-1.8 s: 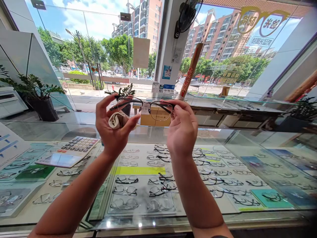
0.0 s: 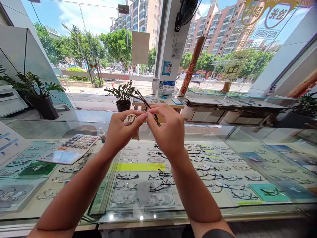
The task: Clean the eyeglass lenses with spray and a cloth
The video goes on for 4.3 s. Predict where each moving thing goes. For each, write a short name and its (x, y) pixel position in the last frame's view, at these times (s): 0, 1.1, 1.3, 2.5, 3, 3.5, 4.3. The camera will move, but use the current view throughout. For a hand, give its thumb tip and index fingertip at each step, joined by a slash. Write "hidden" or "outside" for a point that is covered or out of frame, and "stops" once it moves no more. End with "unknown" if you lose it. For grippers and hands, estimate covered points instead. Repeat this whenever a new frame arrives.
black-framed eyeglasses: (148, 107) hidden hidden hidden hidden hidden (128, 131)
beige cleaning cloth: (131, 122) (164, 158) (168, 159) hidden hidden (158, 136) (115, 141)
left hand: (150, 116)/(146, 119) (161, 157)/(160, 159) (166, 159)/(166, 160) unknown
right hand: (148, 112)/(146, 118) (173, 134)/(177, 141) (179, 133)/(180, 140) (170, 131)/(175, 139) (169, 131)/(175, 138) (172, 127)/(171, 133) (129, 137)/(131, 138)

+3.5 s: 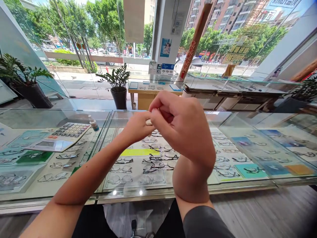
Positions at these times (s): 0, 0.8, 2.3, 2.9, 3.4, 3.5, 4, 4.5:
beige cleaning cloth: (149, 122) (105, 129) (109, 131) stops
left hand: (157, 123)/(154, 127) (115, 124)/(120, 121) (118, 125)/(118, 126) (120, 125)/(119, 126) (120, 125)/(120, 126) (119, 125)/(120, 126) (120, 126)/(120, 128) (121, 126)/(121, 129)
right hand: (155, 112)/(154, 118) (119, 125)/(123, 125) (117, 127)/(121, 129) (120, 127)/(122, 130) (125, 126)/(126, 130) (127, 125)/(128, 128) (137, 119)/(138, 117) (135, 118)/(138, 116)

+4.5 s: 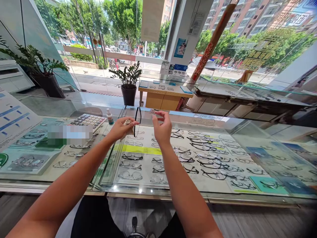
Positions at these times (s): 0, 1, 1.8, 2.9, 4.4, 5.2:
black-framed eyeglasses: (138, 120) (138, 119) (135, 118) (147, 116) (137, 123) (145, 120)
beige cleaning cloth: (127, 125) (127, 124) (125, 124) (133, 143) stops
small spray bottle: (109, 117) (109, 117) (109, 117) (109, 117) (125, 122) (129, 124)
left hand: (138, 122)/(136, 125) (138, 120)/(136, 122) (136, 120)/(134, 122) (130, 119)/(127, 121) (128, 112)/(128, 122) (135, 122)/(128, 128)
right hand: (153, 115)/(156, 114) (151, 124)/(151, 113) (134, 126)/(135, 118) (145, 119)/(141, 121) (135, 123)/(134, 129) (141, 118)/(140, 121)

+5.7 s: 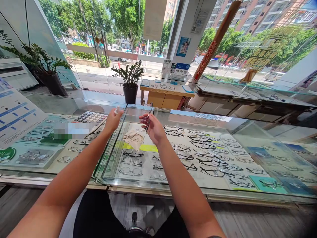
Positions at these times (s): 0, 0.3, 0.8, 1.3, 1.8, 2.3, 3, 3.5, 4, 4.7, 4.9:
beige cleaning cloth: (134, 139) (134, 139) (134, 139) (134, 139) (136, 140) (133, 127) (138, 125) (139, 128) stops
left hand: (122, 111)/(120, 114) (115, 115)/(113, 113) (116, 116)/(110, 111) (116, 117)/(111, 111) (134, 136)/(129, 133) (129, 117)/(128, 119) (135, 116)/(134, 118) (143, 121)/(141, 123) (144, 122)/(140, 132) (145, 125)/(146, 123) (144, 123)/(146, 123)

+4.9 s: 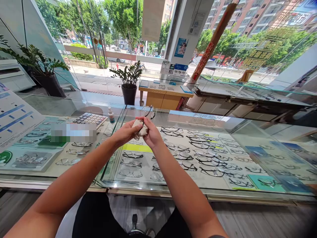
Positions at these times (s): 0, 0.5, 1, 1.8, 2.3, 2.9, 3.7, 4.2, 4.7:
black-framed eyeglasses: (147, 118) (145, 121) (145, 118) (142, 121) (144, 122) (143, 122) (145, 121) (147, 121) (141, 123)
beige cleaning cloth: (140, 128) (141, 129) (140, 129) (139, 128) (141, 130) (140, 130) (142, 129) (137, 120) (135, 120)
left hand: (144, 124)/(146, 124) (144, 126)/(142, 128) (145, 124)/(142, 129) (142, 118)/(139, 127) (143, 124)/(141, 129) (141, 121)/(141, 127) (144, 126)/(146, 127) (133, 111)/(135, 114) (133, 113)/(135, 117)
right hand: (142, 116)/(140, 119) (143, 116)/(140, 119) (141, 118)/(137, 120) (142, 117)/(138, 120) (143, 118)/(140, 120) (141, 119)/(144, 122) (143, 117)/(143, 119) (146, 116)/(145, 120) (138, 121)/(139, 126)

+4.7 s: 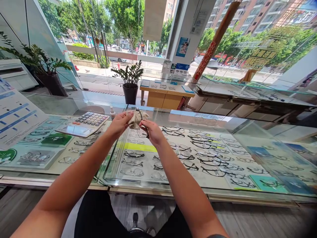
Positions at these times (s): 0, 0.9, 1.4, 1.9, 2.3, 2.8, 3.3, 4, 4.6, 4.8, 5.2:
beige cleaning cloth: (137, 119) (136, 118) (136, 119) (136, 121) (137, 120) (136, 120) (136, 120) (135, 121) (136, 118) (133, 118) (121, 119)
left hand: (135, 113)/(137, 116) (141, 120)/(139, 119) (140, 115)/(137, 121) (136, 114)/(138, 120) (139, 122)/(138, 119) (140, 117)/(136, 122) (135, 116)/(137, 121) (140, 120)/(136, 120) (134, 109)/(135, 116) (131, 108)/(132, 113) (130, 108)/(127, 113)
right hand: (140, 120)/(140, 125) (138, 122)/(138, 126) (135, 125)/(135, 129) (139, 124)/(139, 127) (139, 124)/(139, 127) (135, 126)/(135, 128) (139, 122)/(139, 126) (135, 126)/(137, 128) (135, 124)/(136, 127) (138, 121)/(139, 125) (145, 117)/(145, 122)

